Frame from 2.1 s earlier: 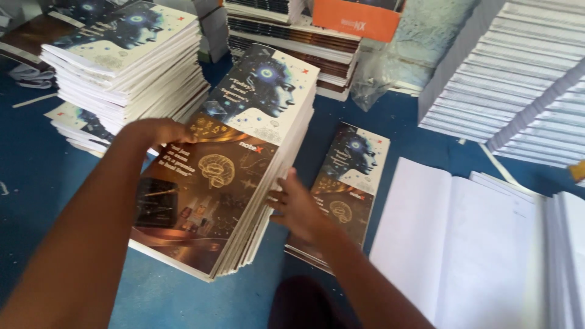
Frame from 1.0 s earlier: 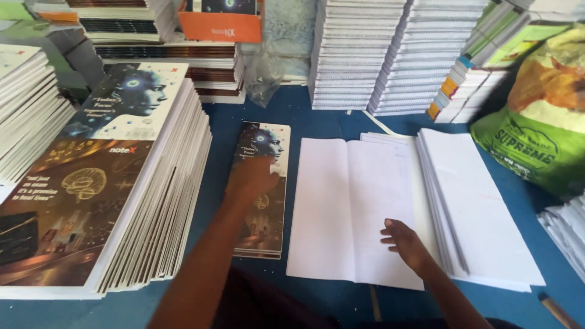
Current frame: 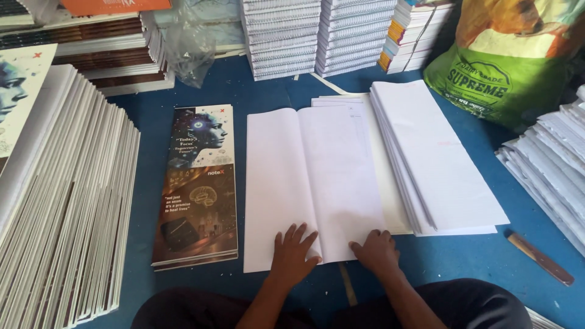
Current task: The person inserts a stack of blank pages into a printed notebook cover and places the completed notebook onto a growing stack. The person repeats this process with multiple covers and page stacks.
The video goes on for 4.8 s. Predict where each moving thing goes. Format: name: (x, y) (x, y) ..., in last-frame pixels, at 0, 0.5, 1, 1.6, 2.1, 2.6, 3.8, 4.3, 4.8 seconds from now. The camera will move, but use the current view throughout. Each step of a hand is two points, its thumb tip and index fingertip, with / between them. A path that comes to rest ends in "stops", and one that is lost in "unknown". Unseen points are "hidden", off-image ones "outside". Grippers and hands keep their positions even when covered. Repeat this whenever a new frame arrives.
folded bundle of blank pages: (435, 151) (435, 151) (435, 151) (435, 151) (435, 151) (435, 151) (435, 151) (427, 163) (421, 163)
left hand: (319, 260)/(315, 233) (266, 239)/(245, 228) (265, 233)/(254, 231) (271, 225)/(275, 228) (277, 224)/(277, 229) (266, 220)/(251, 219) (272, 231)/(272, 240) stops
right hand: (352, 244)/(378, 234) (340, 248)/(358, 227) (347, 256)/(352, 227) (284, 263)/(285, 247) (294, 249)/(294, 248) (299, 241)/(305, 244) (418, 215)/(432, 195) (412, 222)/(422, 206) (431, 185)/(464, 189)

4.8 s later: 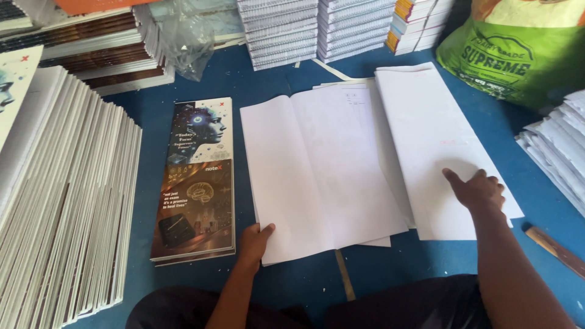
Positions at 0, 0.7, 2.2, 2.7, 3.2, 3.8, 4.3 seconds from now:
white folded index sheet: (313, 169) (313, 170) (329, 156) (330, 166) (326, 151) stops
folded bundle of blank pages: (435, 151) (422, 152) (362, 190) hidden hidden hidden hidden
left hand: (272, 226)/(275, 232) (272, 224)/(275, 225) (343, 198)/(334, 198) (292, 177)/(281, 171) (286, 149)/(283, 140) (287, 150)/(284, 140) (290, 146)/(293, 150)
right hand: (444, 174)/(481, 178) (444, 173)/(446, 170) (361, 177)/(359, 167) (356, 177)/(353, 168) (357, 166)/(353, 160) (364, 160)/(355, 159) (360, 167)/(353, 162)

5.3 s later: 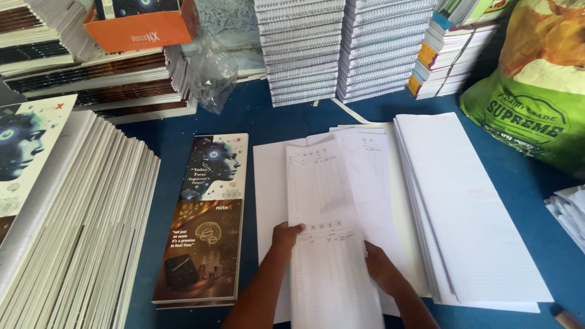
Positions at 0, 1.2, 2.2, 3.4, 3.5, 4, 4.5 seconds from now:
printed noteX notebook cover: (207, 211) (207, 211) (207, 211) (201, 208) (201, 207) (201, 205) (221, 185)
white folded index sheet: (327, 232) (323, 232) (337, 225) (338, 229) (338, 228) (338, 228) (346, 222)
left hand: (304, 226)/(301, 227) (302, 228)/(301, 228) (250, 244)/(226, 230) (237, 265)/(220, 229) (238, 269)/(220, 232) (231, 259)/(216, 224) (263, 254)/(227, 210)
right hand: (349, 253)/(351, 240) (343, 252)/(346, 254) (355, 247)/(359, 239) (355, 249)/(359, 239) (355, 249)/(359, 238) (354, 248)/(358, 239) (365, 242)/(368, 234)

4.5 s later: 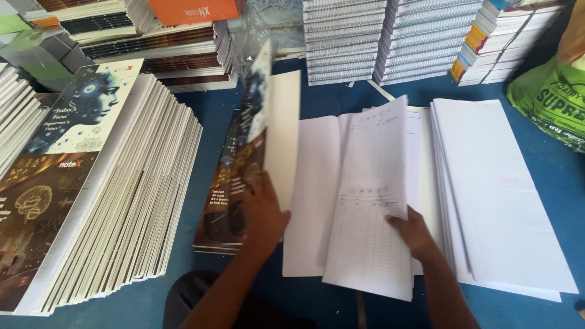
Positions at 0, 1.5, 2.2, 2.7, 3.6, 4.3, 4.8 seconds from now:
printed noteX notebook cover: (256, 151) (365, 190) (358, 188) (357, 186) (357, 185) (357, 187) (355, 193)
left hand: (290, 216)/(261, 172) (394, 254)/(397, 219) (317, 193)/(319, 184) (315, 192)/(320, 183) (316, 189)/(317, 183) (322, 191)/(325, 184) (330, 201)/(324, 191)
right hand: (388, 216)/(392, 210) (383, 218)/(382, 207) (380, 218)/(378, 207) (380, 216)/(376, 206) (377, 222)/(374, 209) (375, 234)/(376, 218) (372, 233)/(371, 221)

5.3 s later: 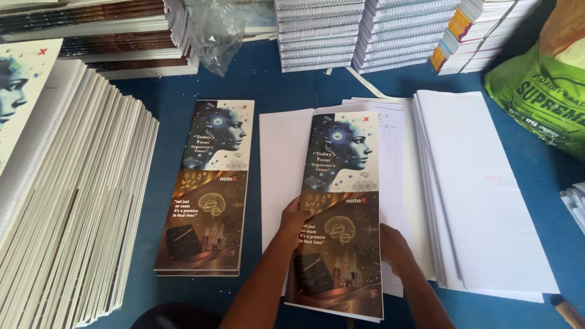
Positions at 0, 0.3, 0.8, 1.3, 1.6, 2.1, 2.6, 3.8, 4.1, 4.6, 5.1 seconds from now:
printed noteX notebook cover: (339, 204) (340, 208) (338, 206) (280, 167) (163, 147) outside outside outside outside outside outside
left hand: (314, 209)/(309, 196) (314, 211)/(309, 199) (312, 207)/(309, 192) (247, 149)/(247, 129) (114, 125)/(117, 104) outside outside outside outside outside outside
right hand: (370, 231)/(366, 232) (384, 217)/(375, 229) (368, 232)/(369, 232) (325, 198)/(321, 205) (201, 191)/(200, 188) outside outside outside outside outside (43, 214)/(85, 197)

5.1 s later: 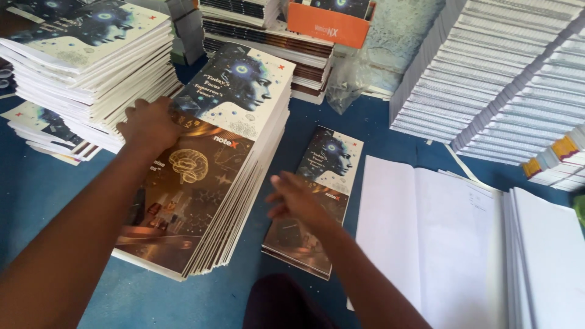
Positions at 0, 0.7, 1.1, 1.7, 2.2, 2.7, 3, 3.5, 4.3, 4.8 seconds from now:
left hand: (187, 132)/(168, 106) (318, 128)/(325, 117) (380, 222)/(379, 215) (352, 273)/(349, 265) (353, 275)/(354, 269) (358, 274)/(357, 268) (360, 270)/(357, 266) (368, 261)/(364, 269) (361, 269)/(360, 270) (359, 270)/(360, 273)
right hand: (276, 178)/(282, 175) (419, 268)/(418, 258) (450, 316)/(460, 304) (392, 326)/(394, 299) (373, 315)/(373, 301) (378, 313)/(377, 307) (387, 304)/(395, 309) (400, 296)/(397, 296) outside/(552, 318) (541, 328)/outside

